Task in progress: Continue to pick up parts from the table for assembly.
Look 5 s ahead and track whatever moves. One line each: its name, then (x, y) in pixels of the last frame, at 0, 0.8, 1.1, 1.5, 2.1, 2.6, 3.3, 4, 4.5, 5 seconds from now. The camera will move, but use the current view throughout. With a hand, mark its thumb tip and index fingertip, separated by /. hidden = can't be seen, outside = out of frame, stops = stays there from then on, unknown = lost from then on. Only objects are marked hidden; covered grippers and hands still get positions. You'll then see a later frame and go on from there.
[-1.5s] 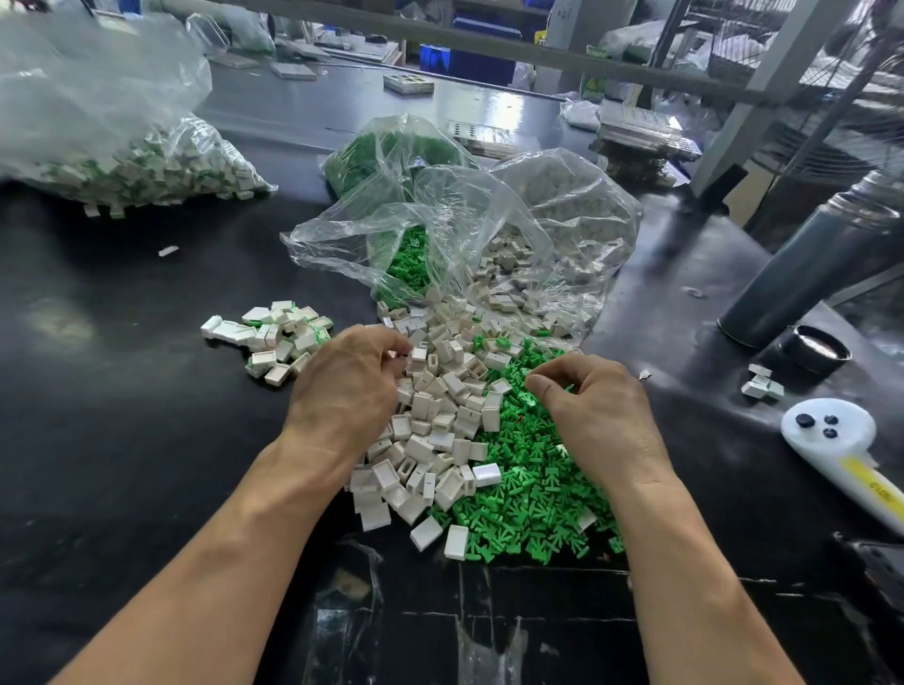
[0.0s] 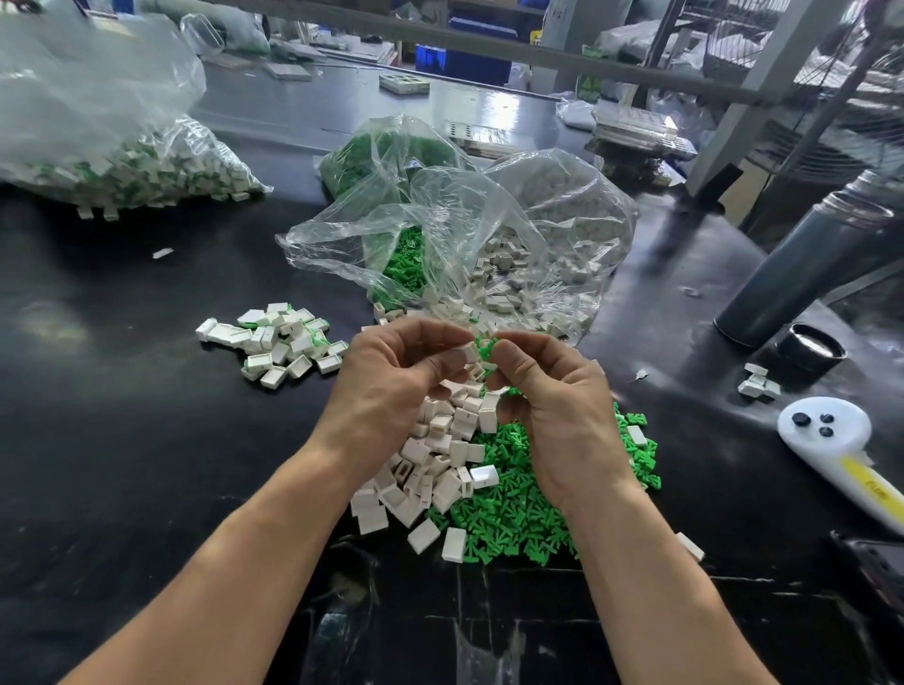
small white plastic housing: (469, 352) (473, 359) (461, 350) (460, 350) (465, 364) (465, 354) (496, 356) stops
small green plastic clip: (486, 347) (483, 347) (475, 348) (474, 351) (477, 353) (479, 356) (506, 359) (507, 350) hidden hidden
left hand: (465, 358)/(471, 342) (476, 362)/(474, 351) (463, 358)/(470, 342) (465, 359)/(470, 339) (456, 373)/(470, 359) (465, 363)/(472, 345) (496, 366)/(497, 362) (499, 359)/(495, 352) (509, 356)/(508, 350) (508, 358)/(508, 353)
right hand: (496, 351)/(492, 345) (490, 347)/(492, 349) (480, 361)/(482, 355) (475, 365)/(477, 358) (476, 376)/(475, 372) (486, 364)/(479, 355) (522, 313)/(469, 388) (516, 317)/(462, 380) (524, 320)/(449, 344) (524, 329)/(464, 352)

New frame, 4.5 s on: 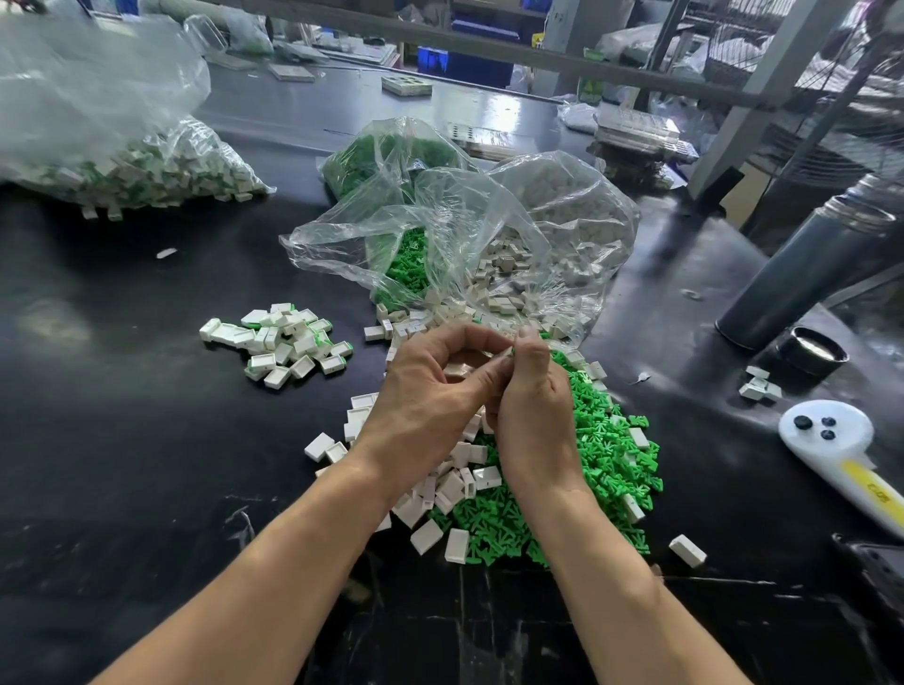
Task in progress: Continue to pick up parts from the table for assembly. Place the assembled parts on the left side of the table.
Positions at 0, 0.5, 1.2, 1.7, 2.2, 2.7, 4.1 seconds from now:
small white plastic housing: (506, 352) (500, 353) (483, 344) (478, 355) (393, 348) hidden hidden
left hand: (512, 358)/(511, 352) (511, 360)/(512, 354) (490, 350)/(485, 338) (493, 366)/(485, 346) (417, 343)/(406, 328) (343, 343)/(333, 331) (426, 333)/(425, 317)
right hand: (527, 322)/(452, 345) (527, 330)/(467, 353) (522, 323)/(500, 351) (496, 347)/(489, 354) (532, 337)/(525, 361) (531, 344)/(529, 369) (535, 347)/(532, 349)

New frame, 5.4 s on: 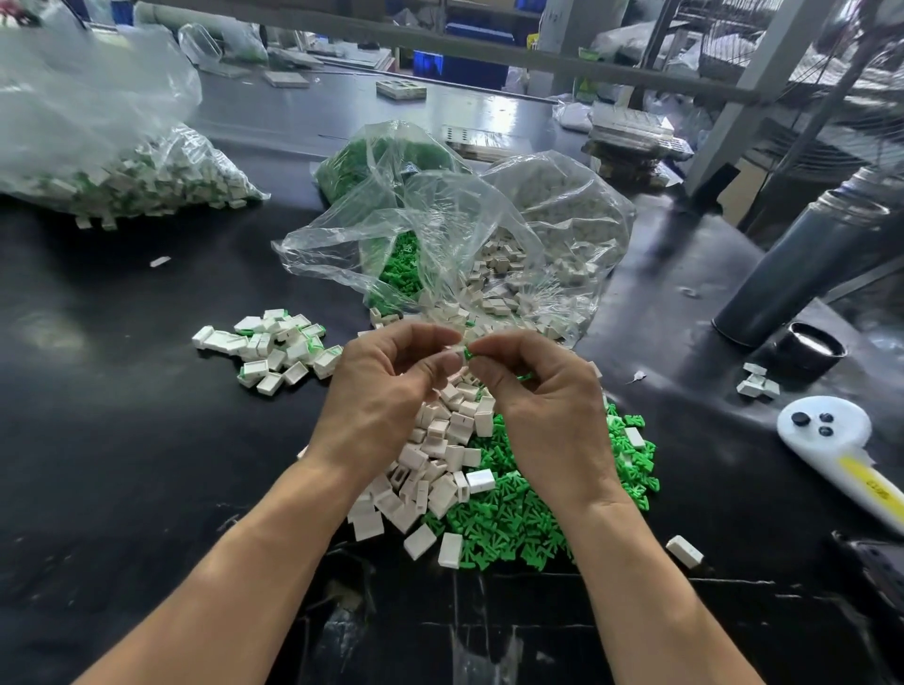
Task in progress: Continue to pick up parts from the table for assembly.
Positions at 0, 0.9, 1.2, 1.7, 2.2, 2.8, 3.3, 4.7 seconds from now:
small white plastic housing: (456, 350) (463, 368) (464, 370) (457, 351) (475, 352) (488, 355) (486, 353) (462, 349)
small green plastic clip: (468, 354) (471, 372) (471, 364) (470, 349) (485, 353) (495, 355) hidden (473, 342)
left hand: (458, 358)/(461, 341) (452, 377)/(468, 363) (453, 377)/(469, 360) (454, 359)/(461, 348) (470, 358)/(473, 349) (488, 362)/(497, 364) (487, 359)/(496, 358) (473, 359)/(468, 339)
right hand: (469, 363)/(469, 349) (474, 375)/(470, 366) (474, 374)/(469, 366) (477, 361)/(474, 356) (507, 329)/(473, 363) (509, 315)/(463, 395) (502, 320)/(437, 369) (479, 346)/(473, 360)

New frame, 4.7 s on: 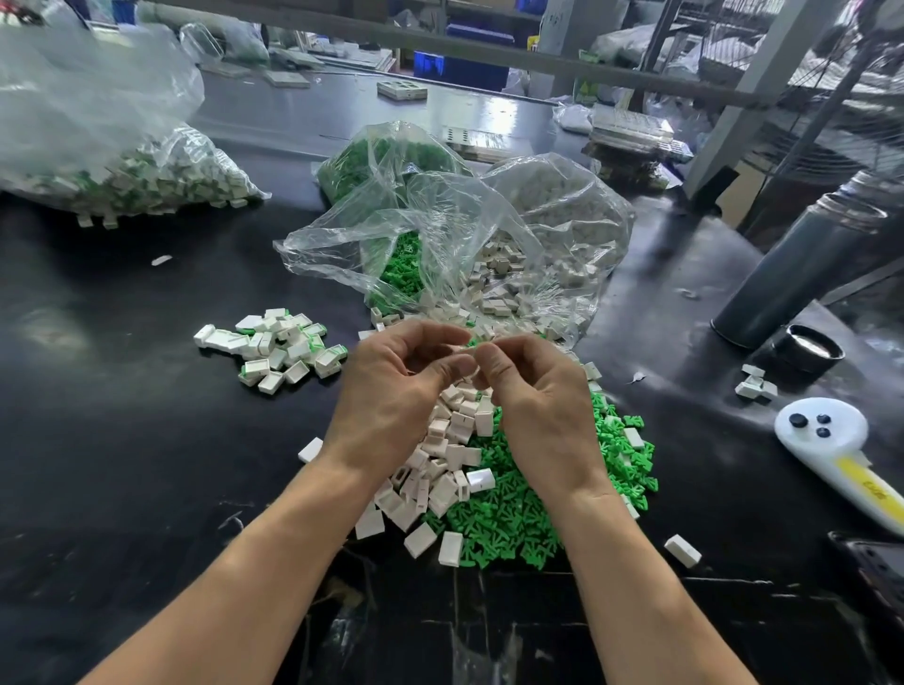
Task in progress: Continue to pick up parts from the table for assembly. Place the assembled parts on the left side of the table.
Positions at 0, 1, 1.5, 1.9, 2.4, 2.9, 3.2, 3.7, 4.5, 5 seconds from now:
small white plastic housing: hidden hidden hidden (416, 364) (433, 340) (461, 349) (465, 352) (465, 359) (466, 365) (468, 378)
small green plastic clip: hidden hidden hidden hidden hidden (492, 347) (480, 346) (475, 356) stops
left hand: (474, 359)/(469, 339) (303, 342)/(301, 331) (397, 353)/(404, 345) (429, 362)/(440, 356) (447, 344)/(433, 332) (462, 359)/(458, 345) (470, 363)/(466, 350) (466, 368)/(465, 354) (455, 373)/(465, 356) (448, 386)/(471, 373)
right hand: (480, 346)/(474, 360) (530, 366)/(534, 366) (521, 379)/(523, 381) (510, 384)/(515, 384) (525, 348)/(518, 342) (495, 359)/(490, 341) (484, 363)/(482, 335) (480, 366)/(478, 353) (477, 371)/(476, 369) (471, 383)/(467, 380)

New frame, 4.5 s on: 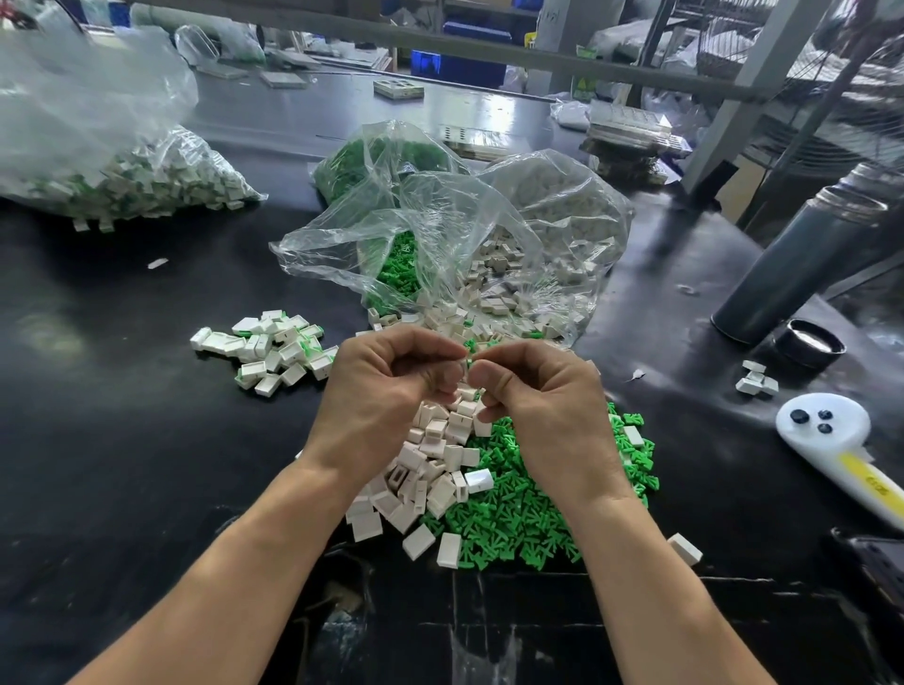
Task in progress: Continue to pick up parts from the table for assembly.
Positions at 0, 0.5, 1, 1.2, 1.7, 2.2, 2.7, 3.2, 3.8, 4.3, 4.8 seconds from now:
small white plastic housing: (463, 364) (465, 378) (465, 364) (464, 358) (463, 367) (464, 360) (470, 351) (489, 356) (484, 356) (482, 350) (462, 348)
small green plastic clip: (470, 362) (471, 358) (472, 355) (472, 354) (477, 363) (479, 356) (481, 348) (494, 353) (491, 351) (489, 349) (469, 344)
left hand: (452, 372)/(462, 355) (445, 385)/(468, 372) (448, 371)/(464, 358) (454, 367)/(462, 346) (454, 379)/(470, 351) (462, 373)/(473, 347) (468, 360)/(467, 341) (489, 366)/(494, 360) (485, 367)/(494, 365) (480, 360)/(481, 356) (466, 362)/(466, 348)
right hand: (474, 370)/(473, 368) (468, 383)/(464, 379) (473, 375)/(468, 370) (480, 365)/(472, 362) (484, 363)/(480, 375) (486, 358)/(476, 370) (514, 316)/(462, 389) (507, 317)/(453, 390) (510, 329)/(442, 383) (506, 318)/(436, 379) (475, 354)/(474, 347)

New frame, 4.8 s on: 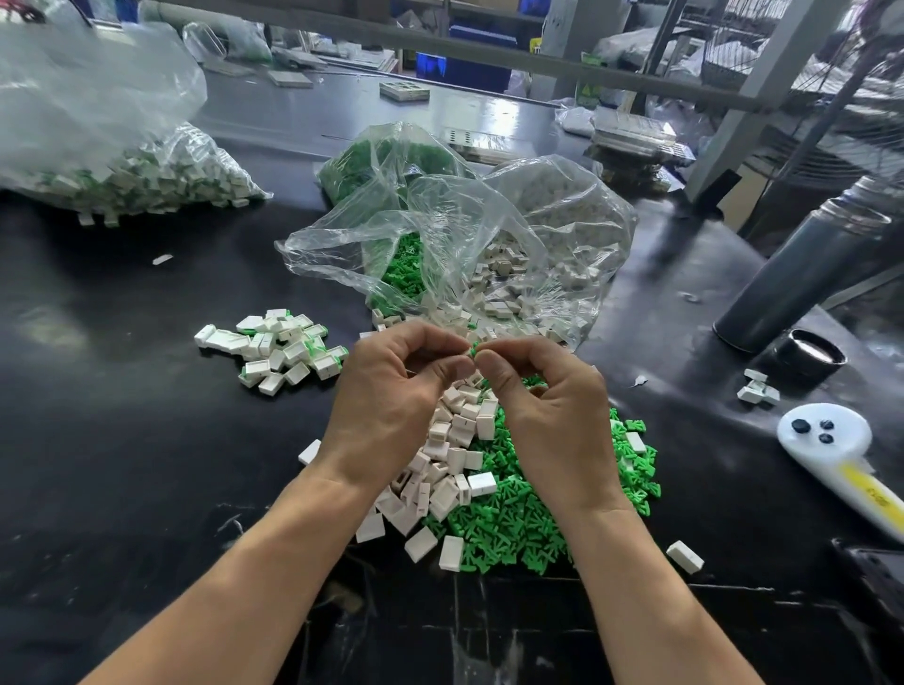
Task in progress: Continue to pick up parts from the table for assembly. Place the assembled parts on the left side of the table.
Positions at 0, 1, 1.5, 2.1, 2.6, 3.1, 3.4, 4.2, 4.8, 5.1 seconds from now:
small white plastic housing: hidden hidden hidden hidden hidden hidden (390, 376) (456, 344) (461, 353) (458, 353)
left hand: (472, 365)/(472, 351) (475, 368)/(480, 358) (480, 372)/(477, 348) (338, 348)/(331, 340) (359, 345)/(359, 336) (397, 371)/(403, 360) (387, 378)/(400, 362) (450, 348)/(450, 333) (461, 364)/(463, 346) (463, 368)/(463, 346)
right hand: (481, 358)/(480, 351) (490, 362)/(489, 368) (486, 352)/(483, 360) (527, 345)/(520, 371) (549, 375)/(547, 377) (530, 394)/(533, 399) (550, 360)/(548, 367) (480, 362)/(476, 351) (493, 354)/(487, 349) (485, 358)/(484, 350)

